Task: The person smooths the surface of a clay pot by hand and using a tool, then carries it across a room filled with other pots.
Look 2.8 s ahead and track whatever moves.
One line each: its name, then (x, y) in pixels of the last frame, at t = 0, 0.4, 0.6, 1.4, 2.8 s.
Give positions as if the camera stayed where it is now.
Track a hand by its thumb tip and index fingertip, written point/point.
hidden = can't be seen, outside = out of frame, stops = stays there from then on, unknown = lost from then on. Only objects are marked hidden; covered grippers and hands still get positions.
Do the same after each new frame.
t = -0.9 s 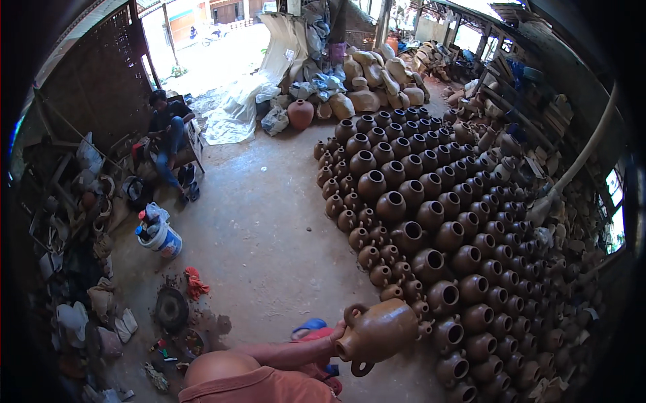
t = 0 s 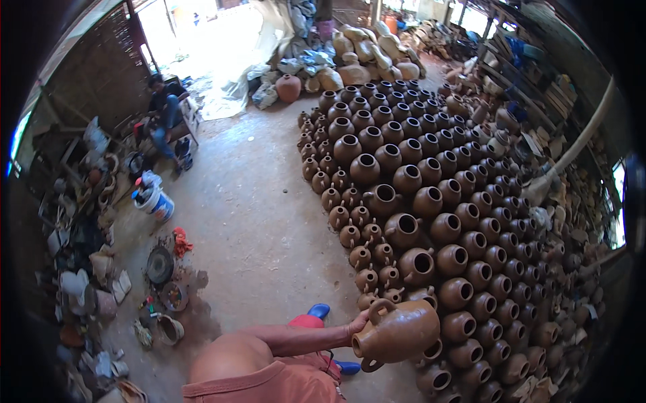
brown two-handled clay jug: (400, 332) (389, 350) (393, 354) (369, 353) (388, 325)
left hand: (379, 305)/(396, 313) (369, 337)/(388, 337) (367, 339)/(384, 338) (346, 340)/(357, 343) (383, 312)/(384, 317)
right hand: (407, 396)/(414, 398) (435, 398)/(444, 393) (439, 376)/(452, 365) (389, 357)/(397, 349) (402, 322)/(394, 325)

